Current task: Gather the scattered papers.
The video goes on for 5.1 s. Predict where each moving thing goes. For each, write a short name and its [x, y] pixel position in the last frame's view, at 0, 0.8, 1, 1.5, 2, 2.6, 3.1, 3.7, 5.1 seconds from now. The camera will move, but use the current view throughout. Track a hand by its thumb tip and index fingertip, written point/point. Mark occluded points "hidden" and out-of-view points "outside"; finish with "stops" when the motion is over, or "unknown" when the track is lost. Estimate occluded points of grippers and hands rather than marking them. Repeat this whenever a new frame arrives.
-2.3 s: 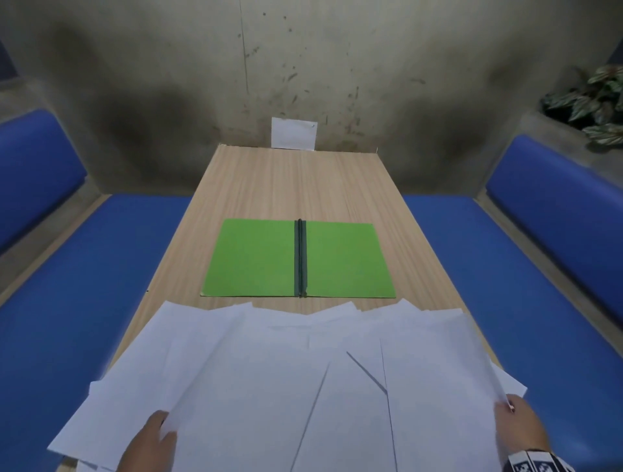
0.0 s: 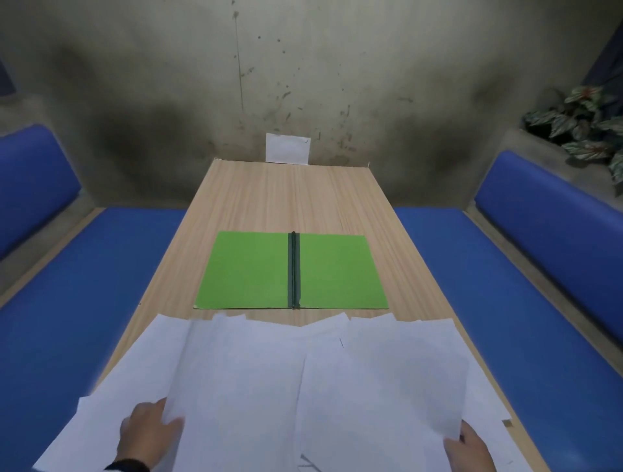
stack of white paper sheets: [302, 399] [265, 338] [285, 349] [307, 346] [288, 390] [282, 409] [231, 360] [179, 396] [269, 408]
left hand: [182, 415]/[178, 408] [192, 391]/[210, 347] [232, 374]/[235, 353] [245, 364]/[228, 334] [235, 396]/[234, 349] [192, 427]/[199, 390] [202, 397]/[184, 388] [134, 418]/[116, 412] [248, 363]/[256, 352]
right hand: [437, 426]/[435, 418] [426, 404]/[417, 385] [392, 392]/[379, 371] [360, 375]/[349, 353] [343, 374]/[335, 350] [308, 418]/[319, 386] [395, 414]/[413, 404] [453, 414]/[448, 414] [424, 421]/[433, 413]

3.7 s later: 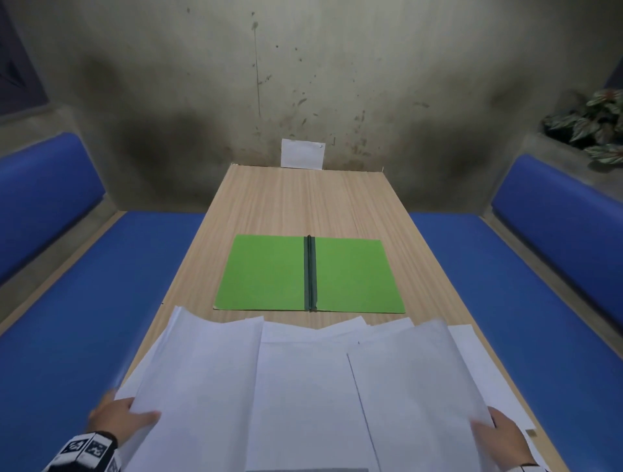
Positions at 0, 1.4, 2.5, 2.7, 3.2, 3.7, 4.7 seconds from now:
stack of white paper sheets: [200, 394] [288, 409] [304, 325] [309, 299] [317, 350] [314, 378] [310, 379]
left hand: [159, 414]/[140, 408] [268, 363]/[274, 353] [279, 335]/[276, 295] [258, 326]/[277, 312] [276, 368]/[273, 362] [276, 390]/[264, 366] [288, 387]/[260, 378]
right hand: [474, 421]/[469, 421] [444, 427]/[453, 420] [449, 407]/[445, 396] [408, 394]/[410, 379] [385, 358]/[364, 355] [360, 390]/[350, 363] [370, 422]/[376, 389]

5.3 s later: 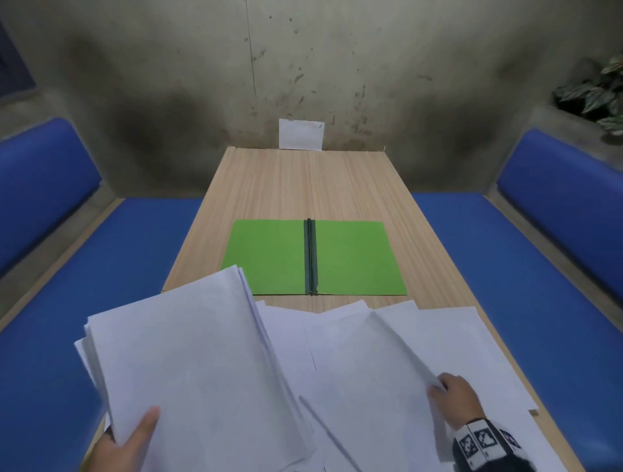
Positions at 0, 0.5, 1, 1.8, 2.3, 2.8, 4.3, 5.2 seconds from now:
stack of white paper sheets: [195, 375] [204, 407] [264, 402] [254, 402] [211, 404] hidden [329, 361] [316, 373]
left hand: [164, 409]/[153, 412] [176, 427]/[158, 425] [227, 406]/[211, 405] [213, 409]/[204, 402] [160, 421]/[152, 425] unknown
right hand: [434, 389]/[436, 398] [503, 406]/[503, 400] [509, 353]/[505, 348] [411, 382]/[422, 396] [409, 397]/[411, 394] unknown

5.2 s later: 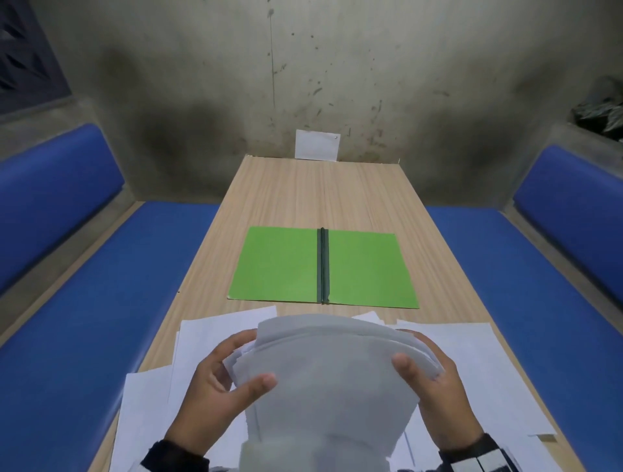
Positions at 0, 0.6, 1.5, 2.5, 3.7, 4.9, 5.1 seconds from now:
stack of white paper sheets: [331, 380] [332, 392] [332, 390] [278, 433] [243, 363] [239, 356] [244, 335]
left hand: [270, 409]/[268, 341] [272, 331]/[259, 327] [315, 423]/[293, 402] [222, 424]/[211, 427] [209, 365]/[203, 344] [196, 357]/[194, 339] [205, 343]/[200, 336]
right hand: [389, 365]/[382, 342] [391, 347]/[384, 357] [355, 408]/[360, 407] [504, 423]/[500, 426] [487, 409]/[487, 418] [493, 412]/[499, 407] [478, 387]/[479, 373]

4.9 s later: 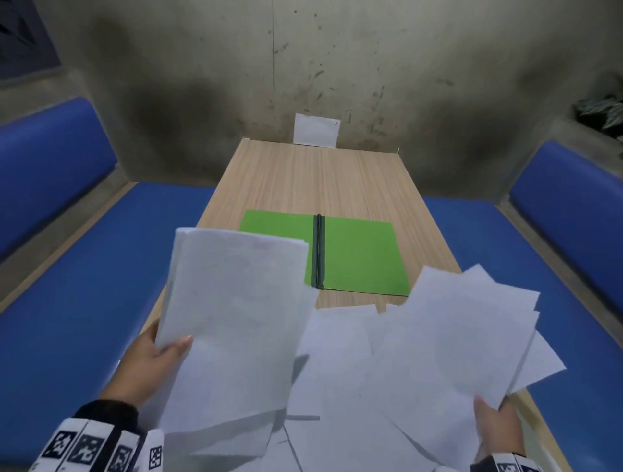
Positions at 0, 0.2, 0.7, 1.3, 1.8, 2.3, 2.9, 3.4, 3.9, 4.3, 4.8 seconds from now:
stack of white paper sheets: [234, 336] [240, 314] [305, 332] [315, 356] [319, 352] [328, 350] [320, 364] [322, 358] [323, 352] [330, 371] [317, 368]
left hand: [191, 335]/[189, 318] [201, 320]/[195, 314] [258, 338]/[255, 327] [276, 370]/[272, 357] [277, 368]/[255, 327] [287, 342]/[288, 332] [261, 310]/[264, 324] [290, 378]/[277, 355] [284, 391]/[283, 383] [276, 393]/[278, 369] [272, 393]/[267, 369]
right hand: [479, 395]/[484, 391] [466, 371]/[467, 359] [393, 355]/[382, 343] [361, 375]/[367, 357] [360, 371]/[364, 355] [364, 356]/[368, 341] [388, 301]/[391, 333] [348, 372]/[354, 358] [346, 391]/[355, 367] [367, 393]/[373, 367] [350, 401]/[351, 380]

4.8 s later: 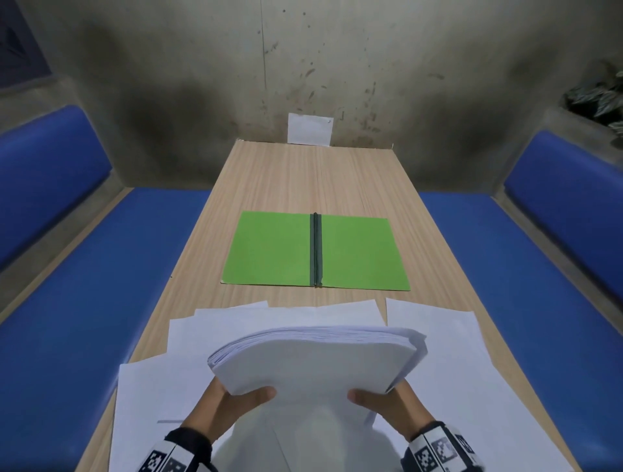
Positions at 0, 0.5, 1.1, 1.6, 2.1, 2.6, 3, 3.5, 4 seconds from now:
stack of white paper sheets: [316, 365] [245, 363] [234, 380] [232, 379] [229, 347] [215, 285] [273, 246] [283, 360] [280, 383]
left hand: [273, 392]/[267, 368] [206, 361]/[204, 362] [197, 383]/[187, 392] [192, 377]/[184, 368] [181, 343]/[174, 326] [164, 303]/[174, 294] [229, 271]/[243, 250] [248, 376]/[249, 364] [240, 392]/[233, 379]
right hand: [351, 396]/[351, 375] [431, 391]/[437, 382] [518, 385]/[524, 387] [444, 350]/[442, 349] [378, 410]/[382, 396] [375, 388]/[373, 364] [318, 406]/[325, 381] [360, 376]/[352, 367] [388, 379]/[388, 378]

